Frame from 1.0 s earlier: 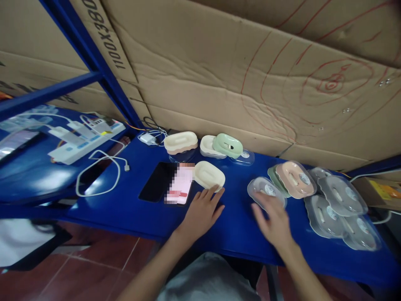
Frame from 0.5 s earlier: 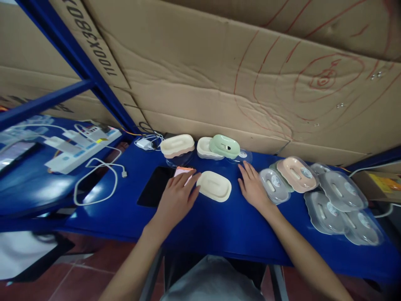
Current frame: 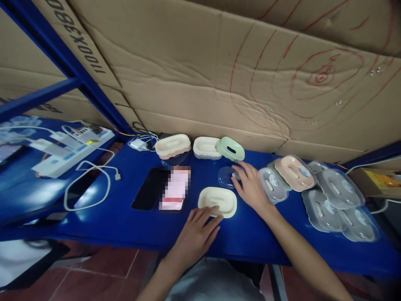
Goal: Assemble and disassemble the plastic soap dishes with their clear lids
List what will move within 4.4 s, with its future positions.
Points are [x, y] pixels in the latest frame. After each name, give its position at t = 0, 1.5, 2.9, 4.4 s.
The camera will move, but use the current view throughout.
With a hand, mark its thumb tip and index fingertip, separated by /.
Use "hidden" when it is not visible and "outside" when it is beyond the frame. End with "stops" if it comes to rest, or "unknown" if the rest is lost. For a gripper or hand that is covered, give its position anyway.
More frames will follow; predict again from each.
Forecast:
cream soap dish base: [217, 201] [218, 216] [222, 213] hidden
green slotted soap dish insert: [231, 149] [219, 206] [221, 209] [216, 203]
clear lid with sticker: [229, 176] [233, 180] [233, 179] [216, 201]
left hand: [215, 225]/[222, 217] [213, 222]/[216, 207] [213, 224]/[217, 215] [211, 218]/[206, 199]
right hand: [233, 177]/[232, 166] [222, 223]/[218, 206] [236, 200]/[227, 187] [227, 218]/[221, 209]

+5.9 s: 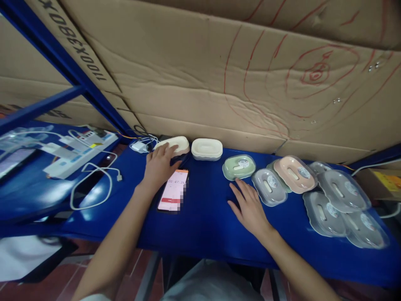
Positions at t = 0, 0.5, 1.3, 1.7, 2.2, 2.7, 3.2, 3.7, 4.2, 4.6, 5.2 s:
cream soap dish base: [172, 145] [210, 188] [217, 194] hidden hidden hidden hidden hidden hidden hidden hidden
pink slotted soap dish insert: [180, 152] [180, 152] [178, 152] [219, 187] [219, 191] [220, 192] [222, 193] [224, 192] [222, 192] [222, 190] [221, 193]
clear lid with sticker: [177, 158] [177, 158] [177, 158] [177, 158] [177, 158] [183, 157] [176, 154] [180, 153] [223, 188] [221, 185] [221, 192]
left hand: [180, 160]/[178, 147] [204, 199]/[211, 196] [178, 164]/[182, 158] [211, 208]/[224, 207] [210, 207]/[216, 198] [187, 167]/[184, 157] [178, 158]/[175, 151] [181, 161]/[177, 152] [215, 202]/[225, 185] [221, 205]/[225, 182] [220, 206]/[223, 182]
right hand: [232, 200]/[230, 184] [226, 213]/[223, 195] [226, 212]/[220, 199] [225, 216]/[219, 203] [227, 212]/[219, 205] [228, 211]/[220, 201] [228, 212]/[220, 200] [227, 212]/[224, 193] [228, 208]/[224, 192] stops

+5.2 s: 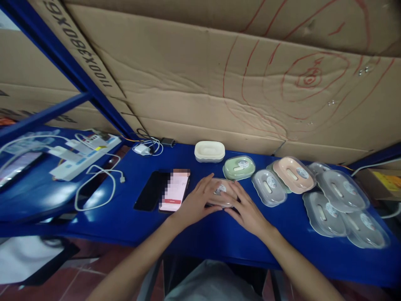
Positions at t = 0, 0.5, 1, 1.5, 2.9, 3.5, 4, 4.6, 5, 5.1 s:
pink slotted soap dish insert: [221, 193] [219, 195] [250, 163] [250, 155] [253, 147] stops
clear lid with sticker: [221, 191] [220, 194] [253, 162] [252, 153] hidden hidden hidden hidden hidden hidden
cream soap dish base: [209, 150] [209, 150] [209, 150] [207, 151] [206, 163] [212, 204] hidden hidden hidden hidden
gray slotted soap dish insert: hidden hidden hidden [210, 162] [230, 214] [231, 208] [226, 204] stops
left hand: [220, 206]/[222, 183] [219, 210]/[222, 187] [207, 183]/[212, 171] [202, 169]/[205, 156] [201, 173]/[201, 173] [209, 223]/[213, 209] [214, 217]/[219, 207] [217, 217]/[221, 206] [198, 175]/[210, 156] [203, 174]/[211, 155]
right hand: [228, 208]/[221, 193] [227, 211]/[222, 194] [252, 179]/[256, 162] [253, 164]/[260, 151] [238, 235]/[229, 223] [236, 228]/[228, 217] [228, 223]/[221, 211] [229, 223]/[223, 210] [227, 223]/[222, 209] [228, 223]/[226, 206]

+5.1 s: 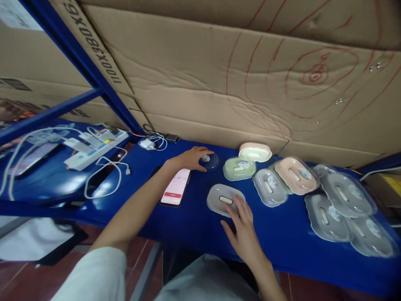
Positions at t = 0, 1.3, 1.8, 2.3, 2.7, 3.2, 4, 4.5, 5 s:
gray slotted soap dish insert: [226, 200] [229, 203] [214, 176] [201, 158] [200, 159] [199, 160] [212, 174] [214, 175] [207, 164]
clear lid with sticker: [207, 160] [229, 200] [214, 173] [201, 156] [201, 157] [200, 157] [211, 170] [189, 149] [189, 149]
left hand: [204, 171]/[213, 153] [230, 219]/[233, 194] [206, 184]/[216, 168] [193, 159]/[191, 152] [185, 156]/[182, 151] [207, 172]/[211, 164] [210, 175]/[212, 167] [214, 183]/[215, 178] [206, 170]/[211, 167]
right hand: [227, 220]/[224, 203] [235, 218]/[233, 200] [231, 218]/[230, 199] [230, 219]/[228, 204] [230, 219]/[229, 205] [216, 199]/[212, 193] [214, 197]/[211, 190] [215, 197]/[212, 192] [218, 194]/[210, 186]

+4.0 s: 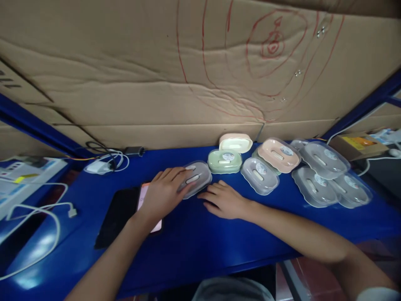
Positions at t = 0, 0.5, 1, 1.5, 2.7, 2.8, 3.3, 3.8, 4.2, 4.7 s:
cream soap dish base: hidden hidden hidden hidden hidden hidden hidden [185, 161] [179, 158] [175, 162]
green slotted soap dish insert: [225, 161] [225, 161] [225, 161] [220, 166] [197, 174] [182, 170] [165, 163] [172, 152] [181, 160] [181, 160]
clear lid with sticker: [226, 159] [226, 159] [226, 159] [221, 163] [205, 163] [194, 158] [194, 150] hidden hidden hidden
cream soap dish base: hidden hidden [197, 188] [200, 190] [191, 207] stops
gray slotted soap dish insert: [193, 179] [195, 179] [180, 167] [148, 191] stops
clear lid with sticker: [193, 175] [157, 157] [157, 157] [157, 157] [157, 157] [157, 157] [157, 157] [157, 157] hidden hidden
left hand: [192, 180]/[192, 171] [199, 189]/[199, 182] [186, 177]/[192, 171] [203, 201]/[203, 202] [192, 177]/[183, 165] [186, 172]/[177, 157] [178, 165]/[164, 153] [178, 166]/[165, 148] [173, 165]/[152, 148] [177, 169]/[166, 150]
right hand: [204, 205]/[199, 198] [205, 205]/[200, 200] [208, 200]/[196, 194] [223, 175]/[218, 166] [214, 173]/[210, 162] [201, 168]/[199, 158] [194, 156]/[189, 150] [196, 156]/[190, 153] [231, 150]/[227, 134] [225, 144]/[223, 139]

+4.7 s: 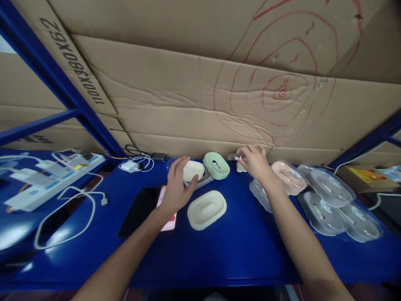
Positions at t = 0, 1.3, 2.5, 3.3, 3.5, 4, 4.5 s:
cream soap dish base: [192, 171] [175, 173] stops
cream soap dish base: [244, 166] [234, 169] [228, 188] stops
pink slotted soap dish insert: [249, 160] [236, 164] [232, 174] stops
gray slotted soap dish insert: [261, 195] [261, 195] [258, 203] [218, 176] [212, 183] [212, 183] [207, 189]
clear lid with sticker: [262, 193] [262, 193] [260, 200] [230, 165] [235, 165] [248, 164] [251, 170]
cream soap dish base: hidden hidden hidden [239, 218] [235, 222] [237, 214] [188, 164]
left hand: [197, 176]/[191, 158] [204, 188]/[211, 183] [208, 192]/[211, 189] [234, 240]/[241, 231] [228, 232]/[231, 234] [231, 233]/[233, 231] [189, 174]/[194, 167]
right hand: [238, 160]/[236, 156] [234, 163]/[231, 161] [260, 211]/[263, 192] [230, 175]/[232, 160] [235, 176]/[238, 162] [248, 172]/[241, 165] [221, 192]/[215, 183]

